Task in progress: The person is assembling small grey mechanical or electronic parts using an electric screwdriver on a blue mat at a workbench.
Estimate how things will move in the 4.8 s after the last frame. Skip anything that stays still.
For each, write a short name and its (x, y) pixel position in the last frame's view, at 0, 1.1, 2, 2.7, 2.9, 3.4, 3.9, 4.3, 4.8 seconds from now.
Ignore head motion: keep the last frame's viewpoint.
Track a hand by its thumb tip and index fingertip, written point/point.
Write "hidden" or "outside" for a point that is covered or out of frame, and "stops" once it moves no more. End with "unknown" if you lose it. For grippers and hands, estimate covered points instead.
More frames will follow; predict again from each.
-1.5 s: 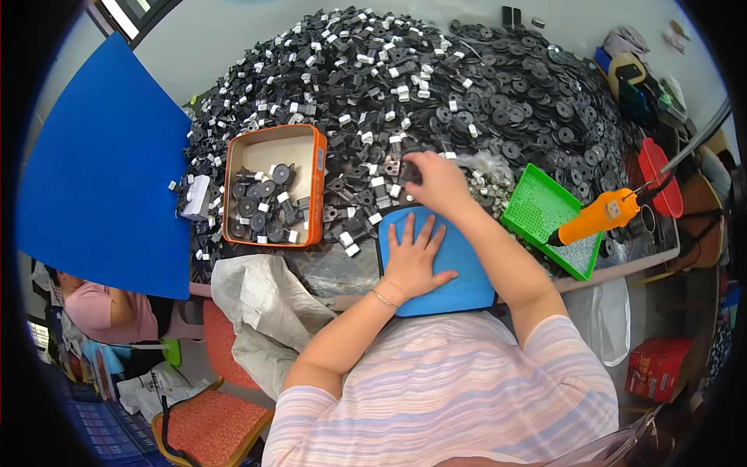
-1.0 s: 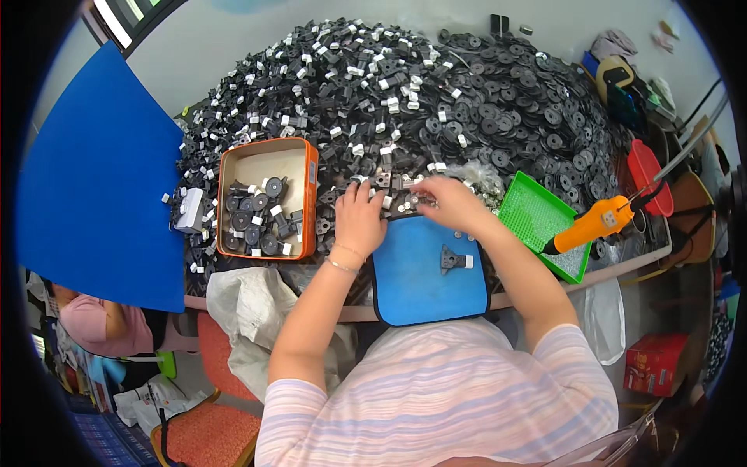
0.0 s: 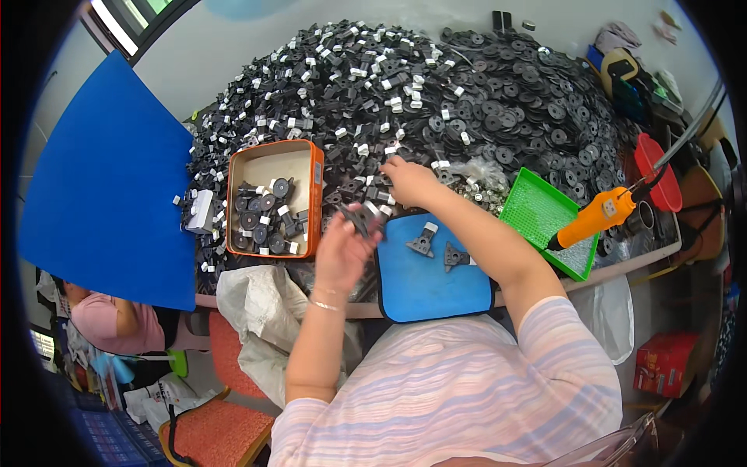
grey bracket with white tip: (423, 241) (423, 241) (395, 259) stops
grey bracket with white tip: (362, 218) (421, 278) stops
grey bracket with white tip: hidden (448, 226) (423, 244) stops
grey bracket with white tip: hidden hidden hidden hidden (379, 211) (411, 220) (409, 218) stops
left hand: (349, 224)/(357, 206) (375, 231)/(380, 220) (386, 268)/(380, 263) (349, 235)/(345, 215) (370, 219)/(363, 202) (398, 227)/(392, 213) (406, 232)/(401, 213) (407, 233)/(400, 214) (402, 232)/(393, 212)
right hand: (394, 185)/(383, 172) (450, 243)/(452, 217) (428, 233)/(420, 237) (424, 218)/(415, 212) (473, 277)/(463, 276) (479, 257)/(479, 250) (468, 217)/(459, 216) (467, 222)/(459, 216) (460, 225)/(453, 214)

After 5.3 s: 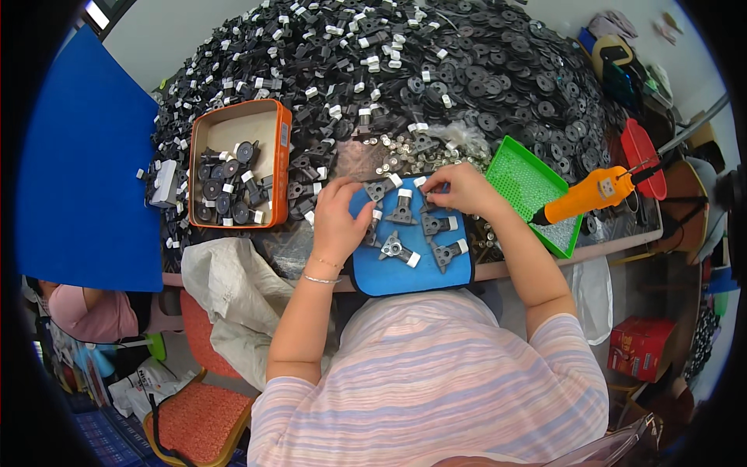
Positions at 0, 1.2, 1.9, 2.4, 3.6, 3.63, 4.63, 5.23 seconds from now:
left hand: (369, 206)/(359, 186) (353, 217)/(341, 200) (352, 218)/(341, 201) (359, 229)/(349, 210) (374, 247)/(358, 221) (374, 247)/(358, 220) (374, 245)/(359, 219) (334, 266)/(313, 236)
right hand: (431, 201)/(424, 189) (380, 201)/(372, 191) (380, 233)/(373, 227) (395, 241)/(388, 235) (439, 240)/(431, 221) (443, 244)/(435, 226) (455, 251)/(450, 231) (420, 215)/(419, 201)

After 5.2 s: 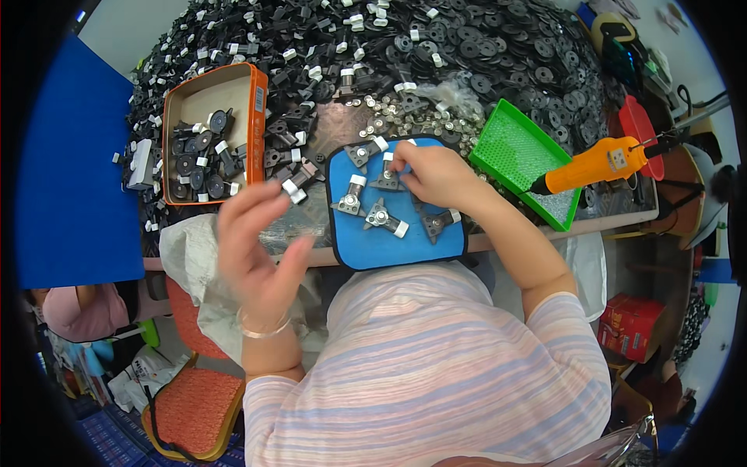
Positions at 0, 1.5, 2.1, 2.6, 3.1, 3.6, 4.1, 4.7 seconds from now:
left hand: (309, 245)/(282, 212) outside outside outside outside outside outside outside
right hand: (406, 181)/(404, 166) (366, 152)/(353, 136) (400, 165)/(394, 147) (427, 185)/(423, 167) (426, 187)/(423, 169) (379, 157)/(371, 147) (383, 153)/(375, 146) (441, 163)/(446, 151)

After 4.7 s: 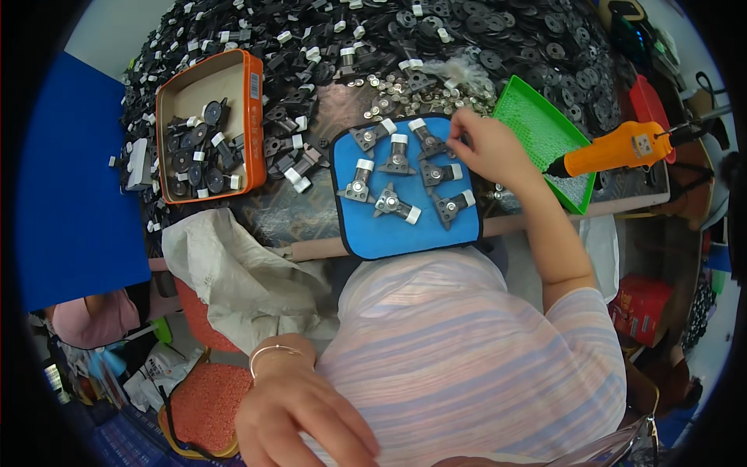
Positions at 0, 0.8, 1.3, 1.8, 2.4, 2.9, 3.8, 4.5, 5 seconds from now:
grey bracket with white tip: (438, 174) (438, 174) (438, 174) (438, 174) (438, 174) (438, 174) (438, 174) (411, 180) (418, 182)
left hand: outside outside outside (410, 177)/(406, 156) (413, 160)/(409, 153) (409, 160)/(404, 153) (360, 156)/(344, 108) (419, 207)/(405, 148) (418, 211)/(409, 165)
right hand: (454, 144)/(459, 131) (450, 152)/(444, 139) (452, 145)/(442, 138) (455, 148)/(446, 140) (451, 159)/(443, 144) (454, 155)/(445, 140) (449, 153)/(452, 135) (422, 174)/(426, 145) (442, 168)/(448, 137)

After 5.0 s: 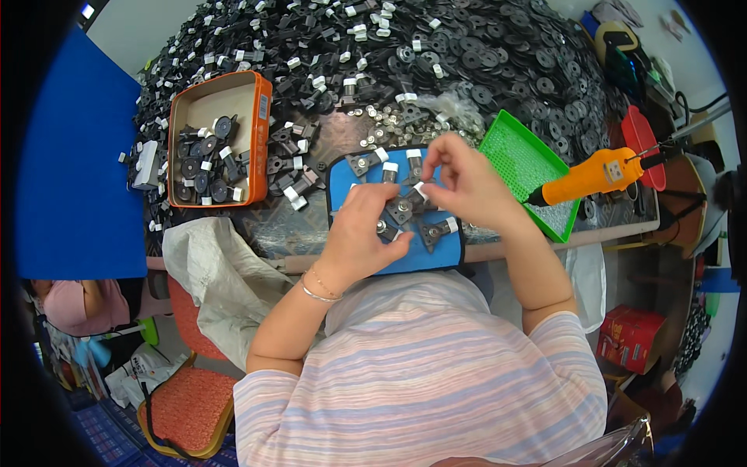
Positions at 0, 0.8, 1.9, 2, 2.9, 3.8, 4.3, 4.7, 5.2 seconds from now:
bunch of black plastic discs: hidden hidden hidden hidden hidden (446, 50) (423, 126) (420, 130) (419, 132)
left hand: (403, 233)/(396, 190) (431, 281)/(438, 250) (407, 231)/(397, 208) (357, 217)/(347, 198) (310, 222)/(305, 217) (310, 217)/(306, 214) (306, 218)/(303, 216) stops
right hand: (427, 195)/(433, 167) (436, 222)/(438, 207) (446, 198)/(445, 191) (450, 193)/(450, 188) (462, 83)/(468, 72) (434, 57)/(437, 45) (446, 141)/(425, 110) (447, 146)/(438, 122) (447, 155)/(438, 129)

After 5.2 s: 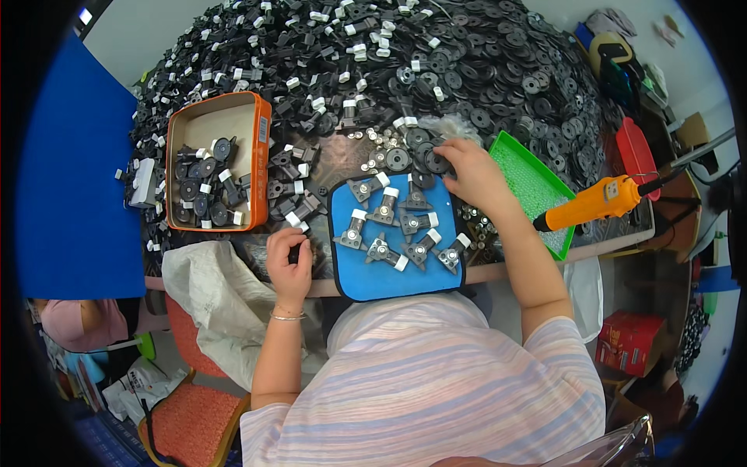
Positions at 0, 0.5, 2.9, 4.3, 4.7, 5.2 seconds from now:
orange electric screwdriver: (592, 203) (592, 203) (592, 203) (599, 193) (595, 183) (579, 170)
black plastic disc: (437, 161) (432, 175) (414, 197) stops
left hand: (305, 243)/(302, 240) (304, 242)/(302, 240) (302, 243)/(300, 240) (404, 230)/(413, 211) stops
right hand: (447, 178)/(438, 151) (441, 191)/(428, 161) (426, 239)/(405, 214) (580, 195)/(592, 166) (572, 183)/(583, 156) (546, 161)/(563, 145)

